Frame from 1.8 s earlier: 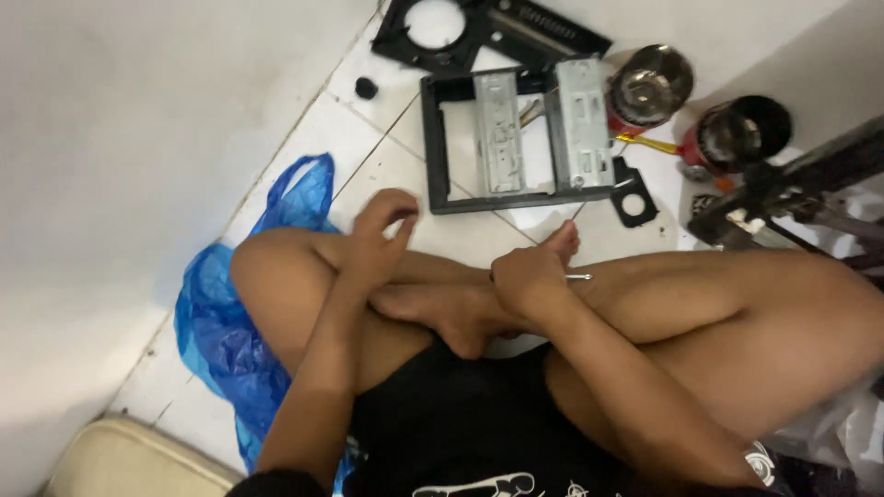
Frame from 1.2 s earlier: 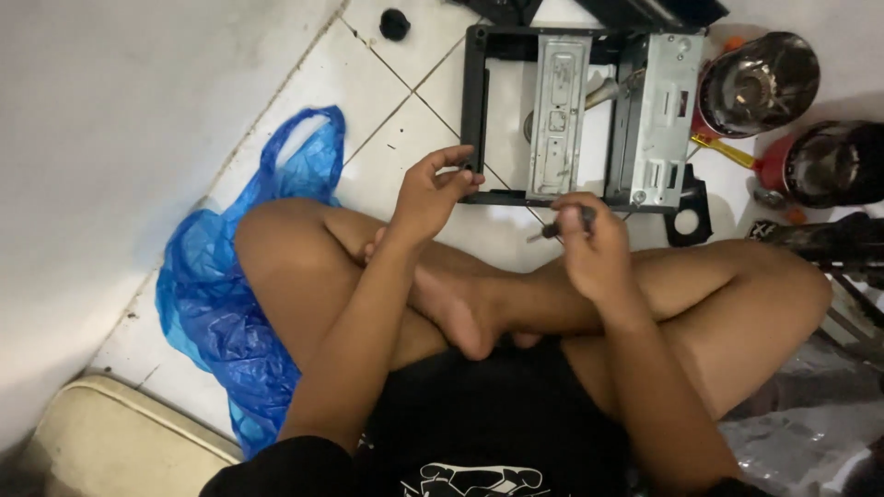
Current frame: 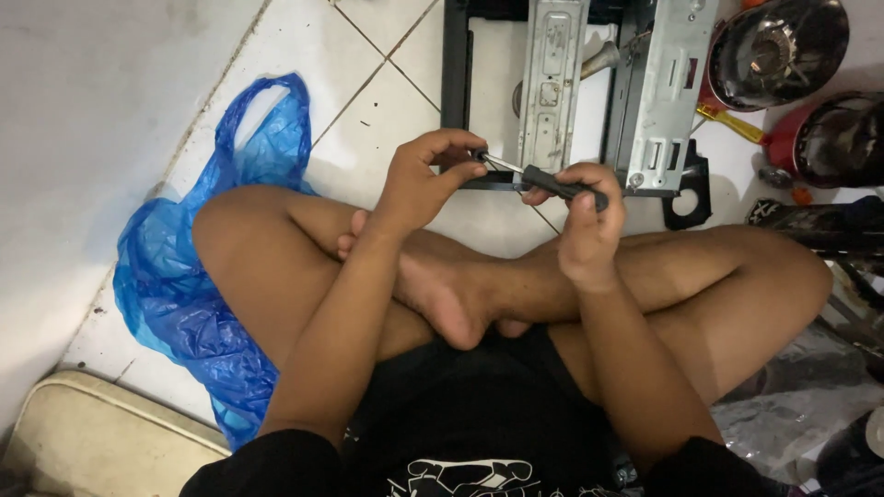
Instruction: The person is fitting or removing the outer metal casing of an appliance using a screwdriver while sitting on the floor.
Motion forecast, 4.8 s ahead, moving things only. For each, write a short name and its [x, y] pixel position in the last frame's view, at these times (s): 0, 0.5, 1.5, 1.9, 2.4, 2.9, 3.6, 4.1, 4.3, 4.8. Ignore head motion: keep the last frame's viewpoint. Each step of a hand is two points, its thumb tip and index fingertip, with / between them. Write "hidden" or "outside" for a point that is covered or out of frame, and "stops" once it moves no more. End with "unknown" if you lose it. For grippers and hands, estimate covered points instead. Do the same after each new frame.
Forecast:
black-handled screwdriver: [547, 182] [528, 193] [510, 200] [504, 205] [518, 191] [515, 174] [496, 176] [478, 164] [468, 162] [466, 162]
small black rubber foot: [478, 155] [481, 165] [465, 170] [463, 168] [469, 165] [465, 165] [456, 165] [453, 164] [453, 163] hidden
left hand: [484, 170]/[482, 146] [486, 176]/[489, 156] [480, 192]/[478, 169] [476, 190]/[477, 170] [488, 187]/[482, 163] [473, 178]/[475, 158] [453, 179]/[464, 157] [454, 178]/[462, 161] stops
right hand: [592, 193]/[563, 180] [538, 206]/[530, 192] [502, 208]/[495, 187] [505, 211]/[497, 200] [524, 198]/[531, 186] [515, 178]/[533, 171] [491, 177]/[502, 174] [477, 168]/[476, 147] [468, 173]/[466, 159] [465, 174]/[461, 162]

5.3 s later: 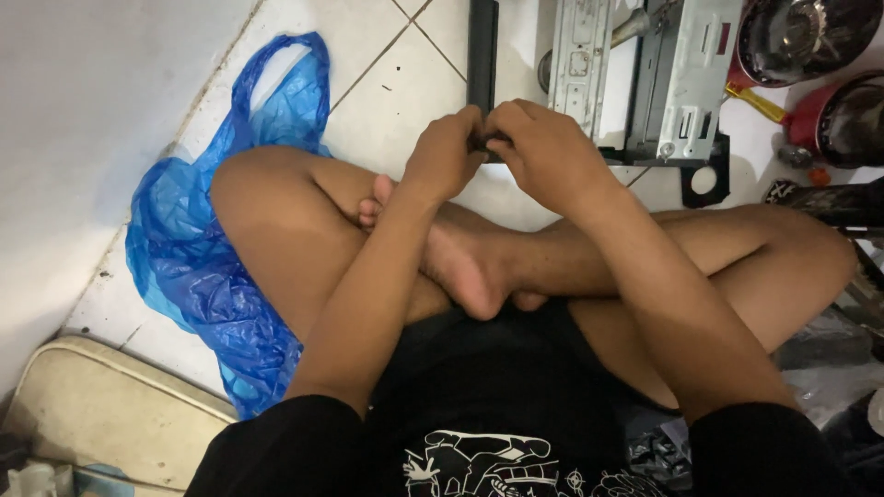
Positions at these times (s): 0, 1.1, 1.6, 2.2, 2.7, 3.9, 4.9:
black-handled screwdriver: [492, 137] [486, 135] hidden hidden [494, 145] [502, 142] [545, 157]
small black rubber foot: hidden [472, 133] hidden hidden [481, 144] [488, 145] [496, 150]
left hand: [479, 156]/[480, 142] [476, 149]/[478, 136] [469, 153]/[477, 139] [474, 154]/[478, 148] [479, 159]/[481, 143] [494, 163]/[486, 148] [494, 164]/[500, 143]
right hand: [491, 146]/[500, 135] [483, 145]/[497, 132] [479, 130]/[476, 118] [481, 133]/[496, 127] [498, 141]/[515, 133] [508, 150]/[503, 132] [545, 161]/[539, 145]

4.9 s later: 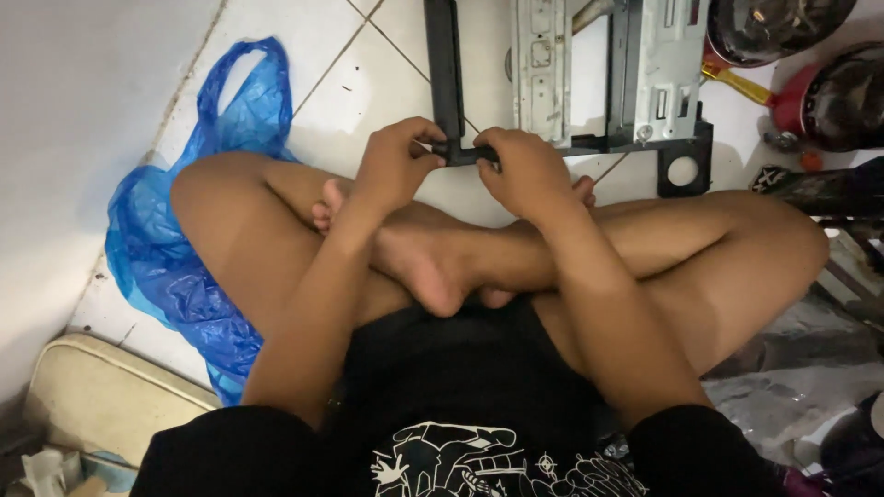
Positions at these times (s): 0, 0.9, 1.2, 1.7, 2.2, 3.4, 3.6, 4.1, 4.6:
black-handled screwdriver: [486, 155] [498, 155] [537, 148] [522, 128] [518, 130] [529, 139] [524, 145] [516, 147] [502, 151]
small black rubber foot: [439, 149] [450, 146] [453, 137] [453, 136] [458, 138] [464, 141] [470, 151] [466, 149] [462, 149]
left hand: [438, 163]/[442, 142] [460, 160]/[456, 138] [463, 155]/[455, 130] [463, 154]/[452, 127] [473, 152]/[462, 129] [475, 157]/[467, 137] [476, 162]/[471, 146] [461, 162]/[474, 140] [456, 157]/[466, 137]
right hand: [485, 159]/[481, 143] [497, 161]/[486, 140] [549, 123]/[555, 119] [568, 96]/[557, 100] [563, 100]/[553, 108] [539, 138]/[558, 125] [530, 146]/[552, 132] [524, 145]/[539, 134] [502, 151]/[516, 141]

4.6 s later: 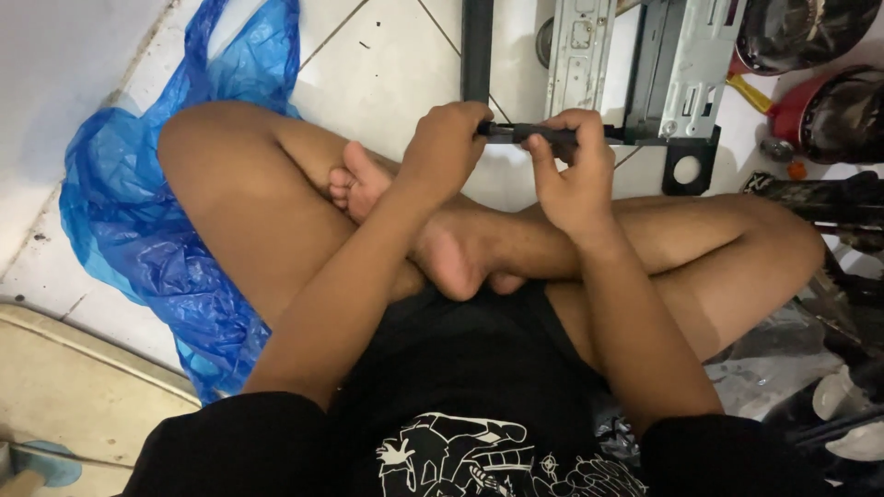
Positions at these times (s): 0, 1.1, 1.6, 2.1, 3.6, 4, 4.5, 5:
black-handled screwdriver: [536, 134] [499, 133] [501, 131] [504, 127] [507, 105] [498, 104] stops
small black rubber foot: [485, 128] [476, 124] [476, 126] [477, 123] [476, 113] hidden hidden hidden
left hand: [478, 137]/[490, 116] [477, 133]/[473, 129] [476, 144]/[471, 136] [478, 138]/[476, 126] [471, 121]/[487, 111] stops
right hand: [535, 134]/[553, 124] [489, 141]/[499, 112] [491, 142]/[502, 97] [496, 138]/[507, 102] [493, 117]/[507, 78] [491, 120]/[498, 72] [497, 118]/[495, 80] [498, 113]/[498, 83]

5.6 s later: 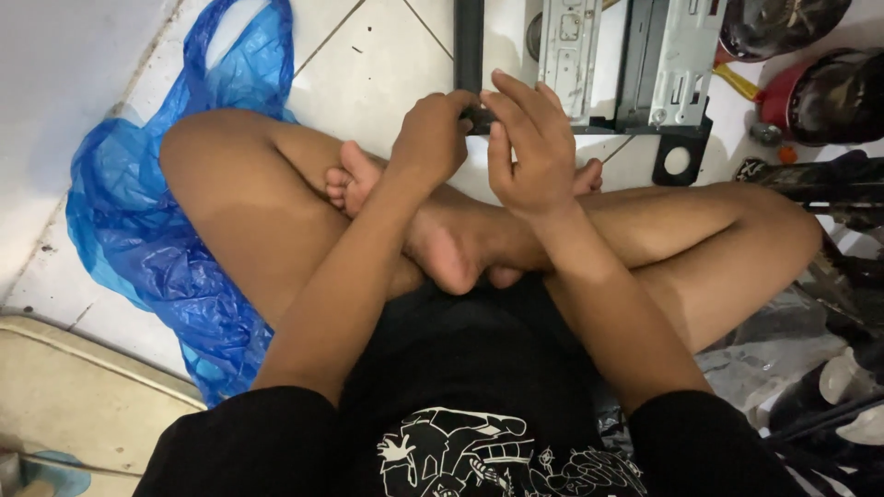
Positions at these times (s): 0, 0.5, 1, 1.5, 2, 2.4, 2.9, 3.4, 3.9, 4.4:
right hand: [492, 126]/[485, 95] [481, 128]/[480, 103] [467, 124]/[479, 118] [473, 119]/[473, 104] [469, 127]/[470, 104] [482, 129]/[473, 99] [470, 125]/[476, 97] [484, 117]/[480, 90] [477, 111]/[475, 93] [479, 111]/[479, 94]

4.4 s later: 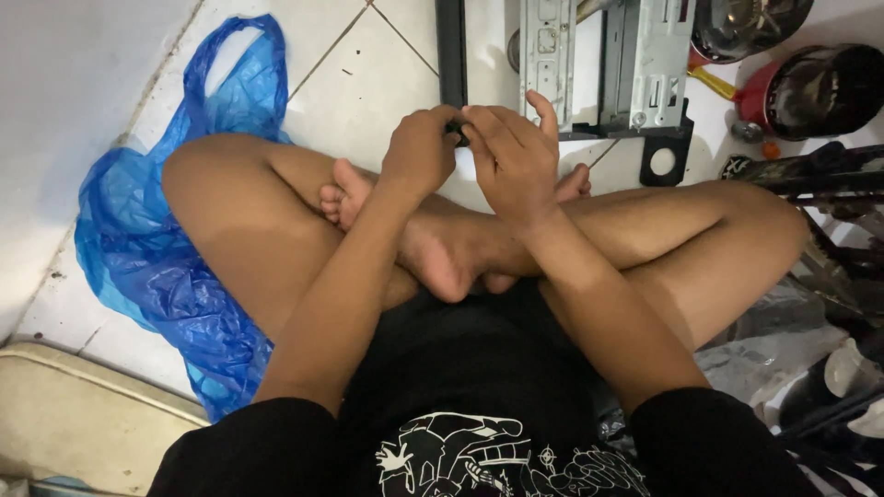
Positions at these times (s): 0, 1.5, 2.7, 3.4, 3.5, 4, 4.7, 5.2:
black-handled screwdriver: [457, 128] [543, 93] [492, 126] [474, 129] [475, 129] hidden hidden hidden
left hand: [453, 135]/[460, 123] [457, 142]/[459, 127] [454, 146]/[460, 127] [454, 145]/[455, 131] [454, 145]/[459, 128] [460, 144]/[461, 135] [459, 141]/[460, 138] [475, 146]/[481, 127]
right hand: [462, 122]/[461, 105] [565, 91]/[580, 64] [504, 127]/[504, 105] [485, 130]/[474, 115] [484, 130]/[472, 112] [482, 139]/[456, 121] [482, 138]/[458, 102] [465, 132]/[461, 117]

